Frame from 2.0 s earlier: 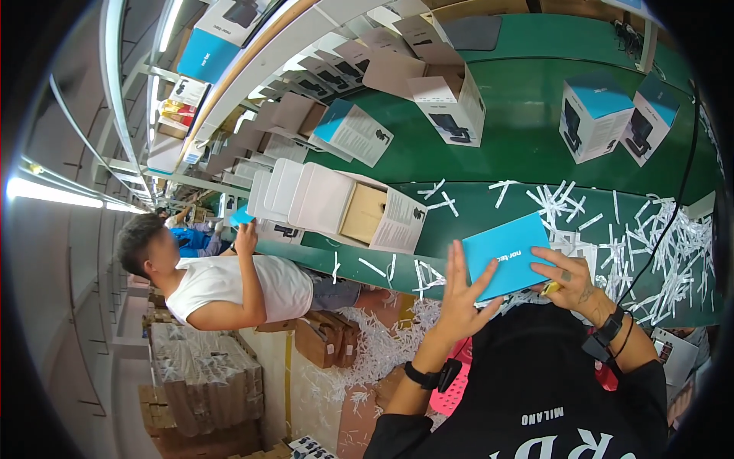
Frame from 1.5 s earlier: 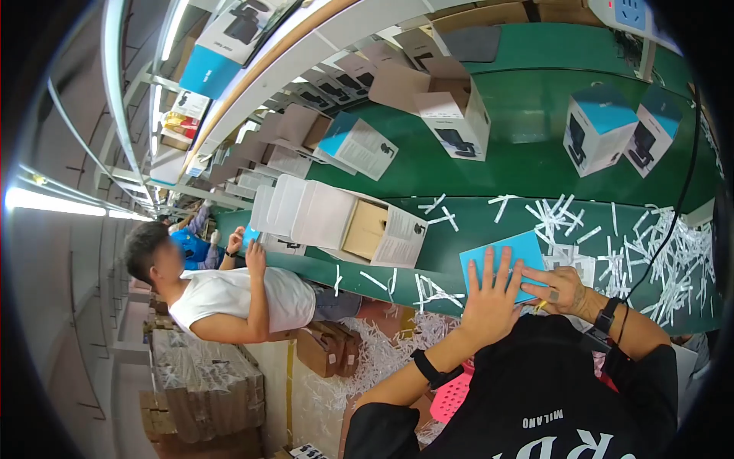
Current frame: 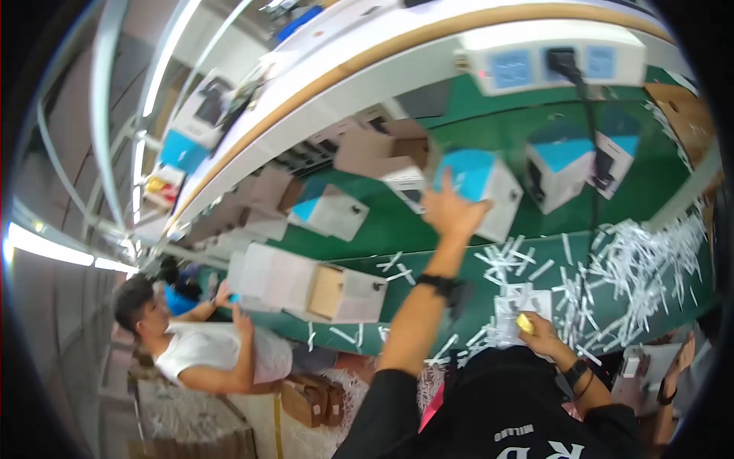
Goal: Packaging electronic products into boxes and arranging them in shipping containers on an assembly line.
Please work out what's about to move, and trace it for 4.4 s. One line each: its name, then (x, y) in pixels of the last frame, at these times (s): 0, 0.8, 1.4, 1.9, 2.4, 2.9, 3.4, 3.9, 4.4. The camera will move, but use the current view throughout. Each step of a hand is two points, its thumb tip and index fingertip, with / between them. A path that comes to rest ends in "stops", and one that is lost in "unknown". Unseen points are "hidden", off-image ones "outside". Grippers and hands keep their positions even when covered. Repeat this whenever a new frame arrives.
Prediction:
white product box with blue lid: (481, 192) (503, 189) stops
white product box with blue lid: (407, 163) (430, 174) (434, 310) (417, 318) (418, 308) (416, 317) (421, 315) (422, 319) (434, 300)
yellow utility knife: (525, 324) (557, 308) (547, 318) (375, 340) (387, 364) (410, 365) (418, 363) (432, 357) (466, 287)
white instruction leaflet: (522, 312) (530, 313) (511, 334) (366, 330) (366, 351) (388, 352) (399, 355) hidden hidden
left hand: (488, 206)/(447, 169) (413, 181)/(412, 177) (411, 361)/(416, 358) (419, 386)/(407, 372) (408, 383)/(391, 368) (397, 356)/(388, 340) (399, 363)/(365, 344) (401, 369)/(382, 342) (449, 329)/(408, 306)
right hand: (524, 334)/(524, 317) (552, 320)/(559, 306) (528, 331)/(527, 297) (388, 339)/(353, 315) (382, 364)/(362, 345) (411, 367)/(411, 357) (414, 370)/(422, 359) (427, 367)/(421, 351) (457, 299)/(465, 282)

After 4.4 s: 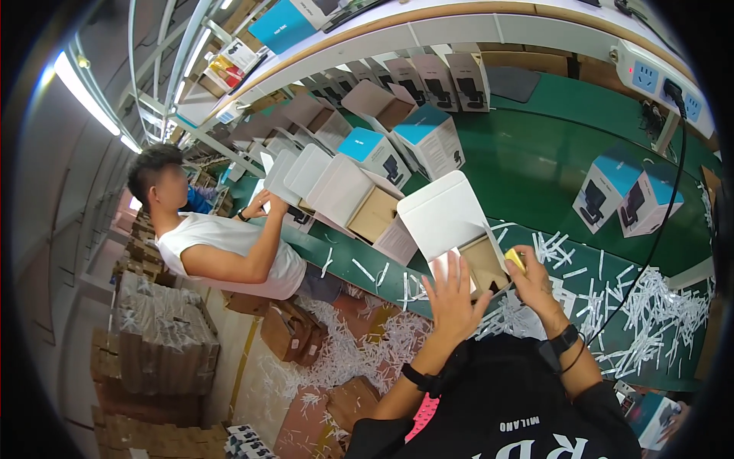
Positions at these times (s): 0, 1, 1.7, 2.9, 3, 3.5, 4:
yellow utility knife: (515, 259) (518, 277) (501, 271) (519, 264) (518, 281) (508, 268) (494, 258)
left hand: (488, 294)/(458, 258) (479, 302)/(485, 274) (478, 304)/(484, 274) (484, 302)/(482, 271) (493, 297)/(490, 268) (434, 330)/(430, 323) (491, 301)/(480, 272)
right hand: (506, 268)/(514, 255) (518, 279)/(516, 273) (504, 276)/(510, 270) (510, 281)/(517, 268) (509, 297)/(516, 282) (494, 287)/(494, 267) (491, 263)/(488, 258)

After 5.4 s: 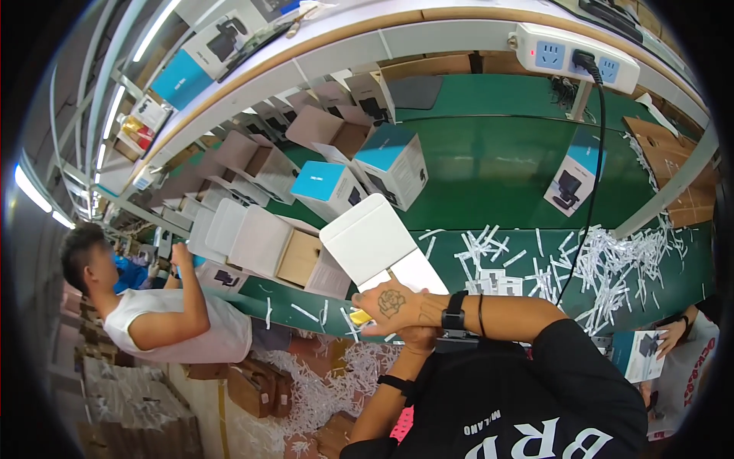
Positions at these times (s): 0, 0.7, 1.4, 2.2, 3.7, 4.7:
white product box with blue lid: (398, 275) (396, 282) (398, 291) (407, 293) (402, 291) (392, 285)
yellow utility knife: (360, 316) (511, 282) (430, 277) (440, 295) (425, 292) (444, 280)
left hand: (432, 307)/(428, 295) (432, 308)/(428, 293) (388, 314)/(387, 294) (408, 306)/(400, 287) (408, 309)/(393, 288) (391, 313)/(387, 293)
right hand: (367, 324)/(369, 306) (515, 287)/(507, 269) (424, 284)/(421, 274) (442, 301)/(438, 307) (421, 304)/(426, 290) (436, 303)/(433, 268)

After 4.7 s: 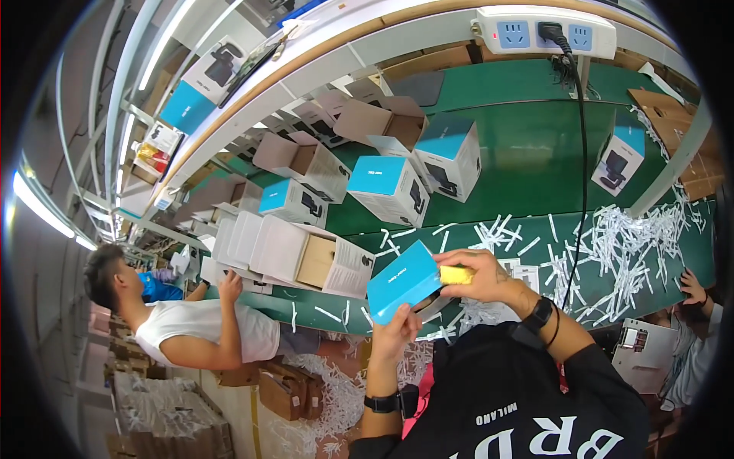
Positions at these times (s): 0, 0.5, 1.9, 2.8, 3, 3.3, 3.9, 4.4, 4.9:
white product box with blue lid: (406, 285) (404, 285) (413, 287) (422, 277) (422, 264) (435, 272) (546, 152) (597, 148) (597, 148)
yellow utility knife: (455, 275) (445, 279) (450, 307) (447, 300) (450, 286) (474, 286) (513, 272) (514, 270) (522, 282)
white product box with blue lid: (448, 157) (448, 157) (448, 157) (448, 157) (448, 157) (448, 157) (448, 157) (448, 157) (514, 127)
white product box with blue lid: (389, 189) (389, 189) (389, 189) (389, 189) (389, 189) (389, 189) (389, 189) (389, 189) (506, 162)
left hand: (408, 311)/(403, 292) (398, 317)/(370, 296) (423, 324)/(403, 293) (426, 310)/(417, 265) (422, 306)/(401, 253) (430, 303)/(408, 252) (539, 160)/(518, 125) (473, 114)/(462, 113) (445, 194)/(466, 195)
right hand: (449, 299)/(443, 265) (441, 297)/(430, 269) (449, 306)/(441, 296) (444, 299)/(444, 289) (448, 292)/(450, 284) (463, 286)/(466, 276) (510, 277)/(514, 270) (507, 279)/(512, 272) (514, 285)/(521, 276)

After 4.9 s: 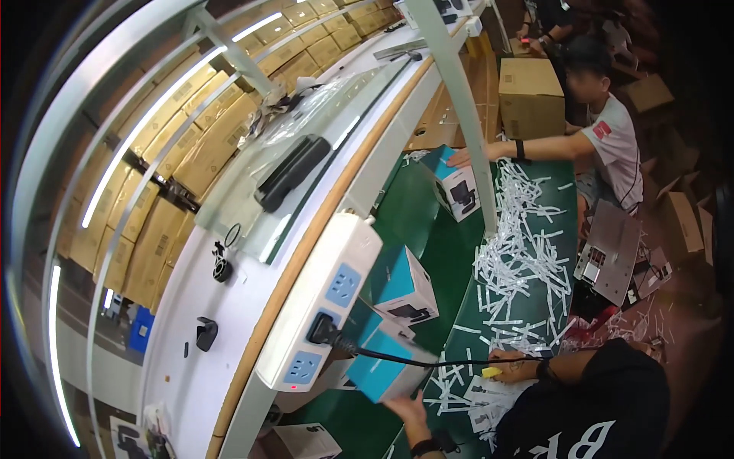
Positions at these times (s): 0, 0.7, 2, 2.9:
yellow utility knife: (492, 372) (489, 384) (466, 376) (520, 374)
white product box with blue lid: (361, 324) hidden (397, 201) (397, 201)
white product box with blue lid: (389, 363) (373, 265) stops
open white product box with cardboard insert: (312, 384) hidden (357, 376) outside
left hand: (378, 405)/(389, 386) (416, 326)/(410, 322) (336, 394)/(329, 392) outside
right hand: (490, 381)/(486, 370) (489, 384)/(488, 377) (470, 380)/(467, 370) (515, 389)/(527, 370)

